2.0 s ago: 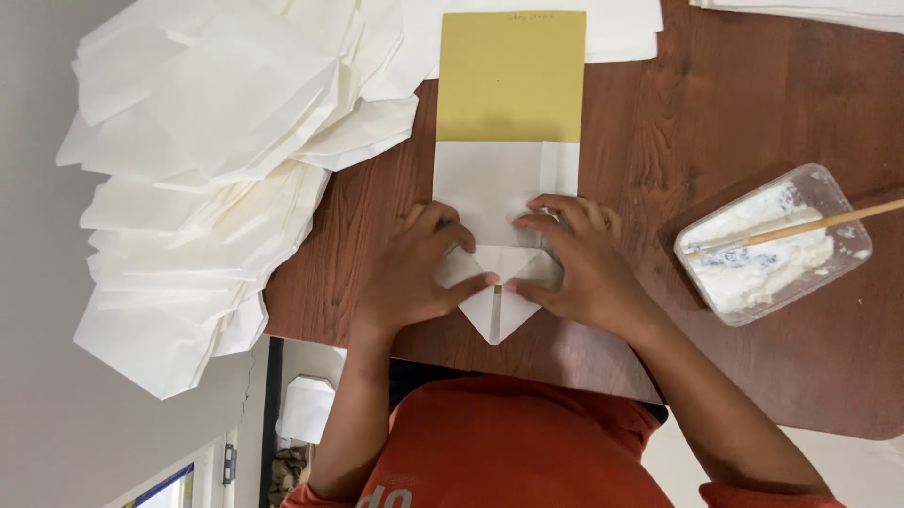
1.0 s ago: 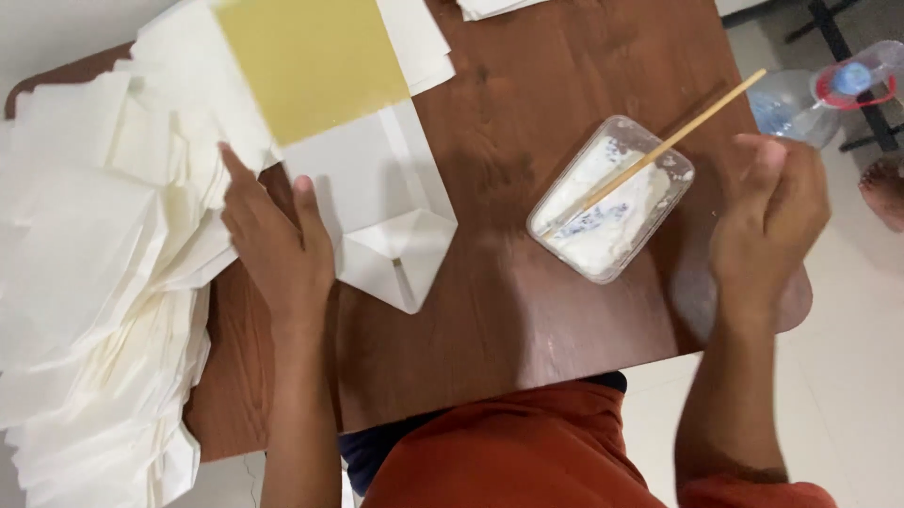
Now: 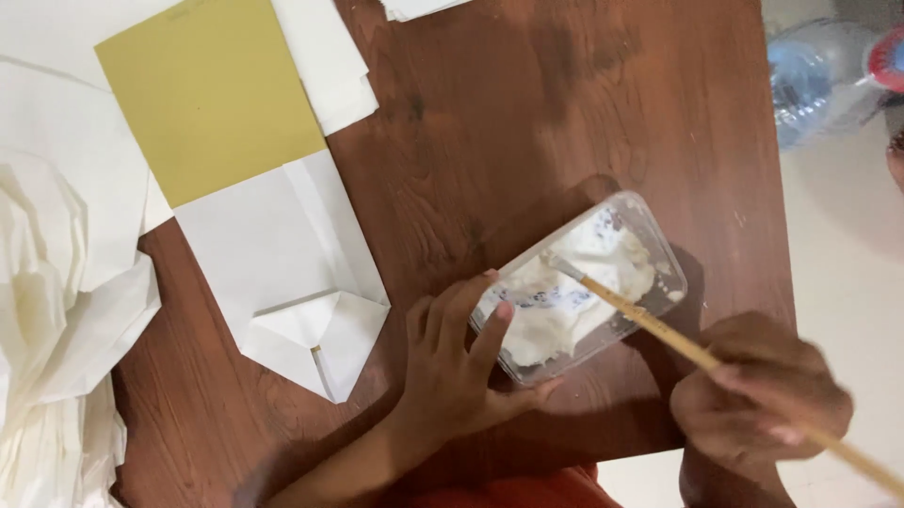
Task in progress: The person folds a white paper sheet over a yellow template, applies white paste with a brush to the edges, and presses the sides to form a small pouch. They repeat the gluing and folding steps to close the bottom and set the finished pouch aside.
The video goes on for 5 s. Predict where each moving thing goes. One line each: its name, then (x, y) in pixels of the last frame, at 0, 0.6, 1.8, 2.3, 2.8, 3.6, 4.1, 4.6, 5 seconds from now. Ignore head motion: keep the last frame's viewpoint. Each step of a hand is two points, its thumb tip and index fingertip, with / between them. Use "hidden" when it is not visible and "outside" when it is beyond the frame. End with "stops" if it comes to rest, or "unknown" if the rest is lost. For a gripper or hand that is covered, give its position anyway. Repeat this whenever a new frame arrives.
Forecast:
long wooden brush: (727, 375) (751, 379) (777, 328) (826, 258) (681, 322) outside (447, 461) outside (411, 495)
clear plastic paste tub: (579, 288) (568, 279) (570, 259) (565, 265) stops
left hand: (565, 376)/(504, 304) (557, 361)/(502, 305) (555, 364)/(499, 282) (548, 422)/(459, 295) (302, 339)/(246, 259) (304, 323)/(244, 229) stops
right hand: (754, 374)/(734, 373) (827, 433)/(792, 392) (780, 357)/(723, 338) outside/(861, 312) (762, 384)/(734, 366) outside/(403, 475) (397, 457)/(424, 434) (401, 506)/(437, 475) (382, 487)/(418, 446)

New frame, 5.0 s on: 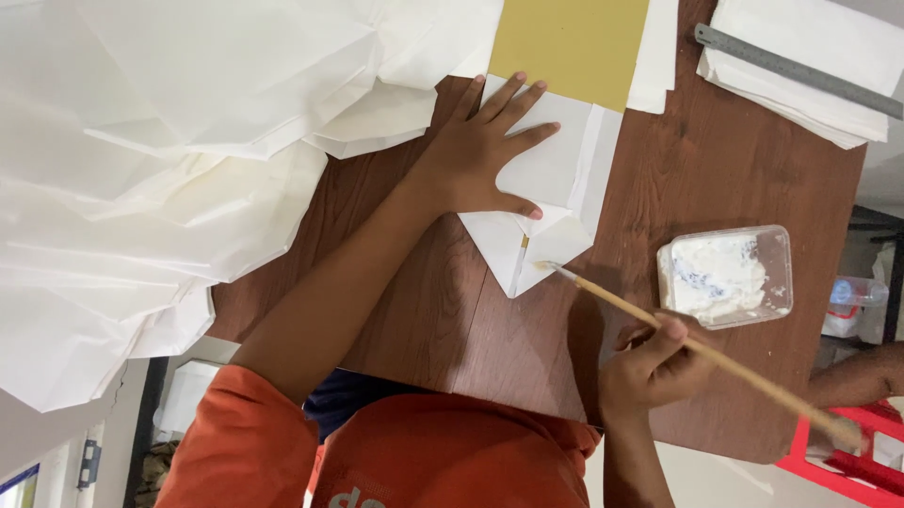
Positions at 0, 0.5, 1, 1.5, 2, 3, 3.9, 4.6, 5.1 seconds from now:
white paper pouch: (542, 181) (543, 180) (543, 179) (544, 179) (543, 182) (545, 195) (538, 197) (552, 205) (552, 222)
long wooden brush: (692, 346) (682, 381) (666, 357) (675, 307) (703, 318) (787, 311) (753, 293) stops
left hand: (539, 220)/(555, 128) (540, 220)/(554, 128) (539, 219)/(555, 128) (540, 220)/(556, 128) (541, 220)/(557, 128) (549, 227)/(550, 137) (532, 223)/(544, 140) (525, 235)/(538, 215) (508, 295)/(506, 304)
right hand: (679, 330)/(644, 335) (660, 365)/(639, 349) (633, 335)/(611, 322) (645, 293)/(626, 291) (690, 306)/(661, 308) (810, 297)/(800, 303) (522, 315)/(527, 309) (530, 304)/(537, 307) (555, 338)/(578, 314)

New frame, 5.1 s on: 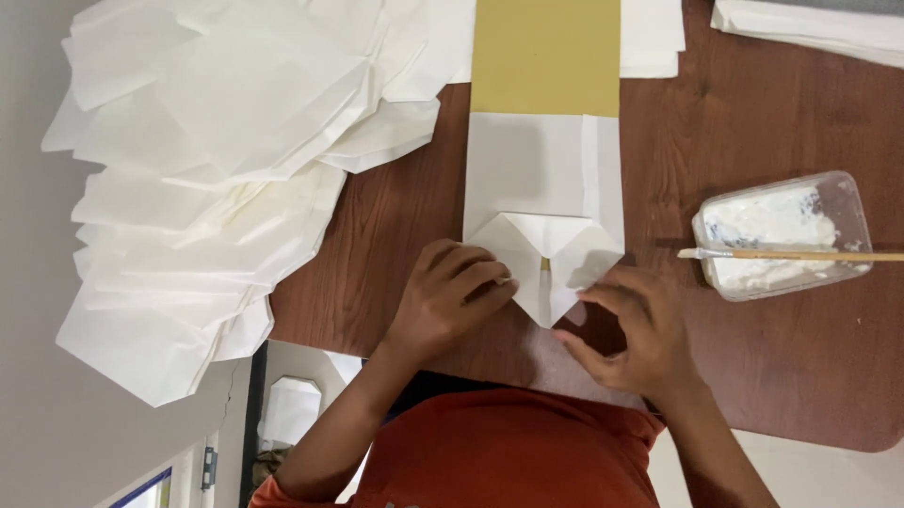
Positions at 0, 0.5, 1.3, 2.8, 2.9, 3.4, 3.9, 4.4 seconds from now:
left hand: (510, 280)/(509, 289) (505, 297)/(506, 301) (512, 291)/(507, 289) (516, 270)/(508, 275) (517, 267)/(509, 270) (521, 248)/(519, 236) (509, 290)/(518, 258) (534, 346)/(517, 280)
right hand: (565, 319)/(579, 291) (570, 302)/(565, 301) (559, 299)/(556, 285) (543, 272)/(553, 283) (541, 273)/(553, 283) (544, 277)/(568, 234) (553, 275)/(557, 262) (555, 329)/(557, 306)

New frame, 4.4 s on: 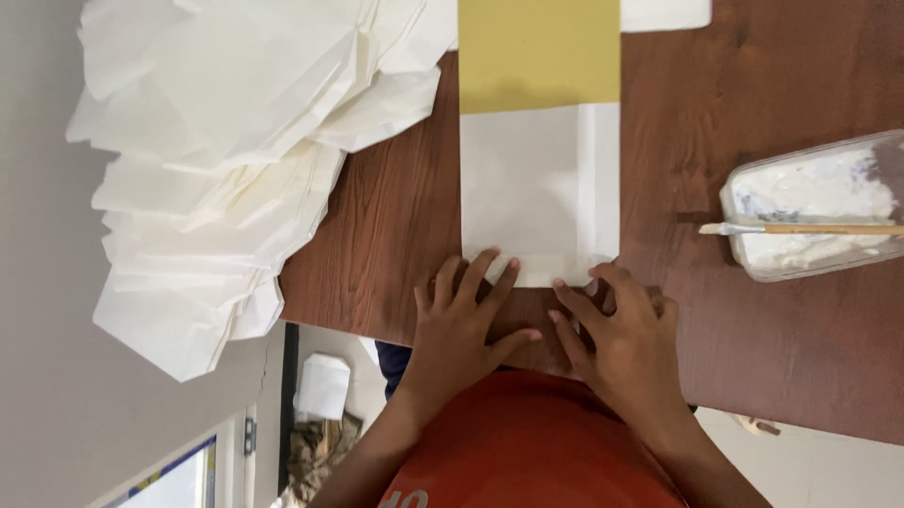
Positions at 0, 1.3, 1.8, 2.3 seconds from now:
white paper pouch: (540, 196) hidden (410, 362) (295, 153)
yellow card template: (540, 51) hidden (115, 354) (54, 484)
left hand: (537, 329)/(518, 261) (339, 470)/(353, 359) (131, 462)/(136, 429) outside/(21, 507)

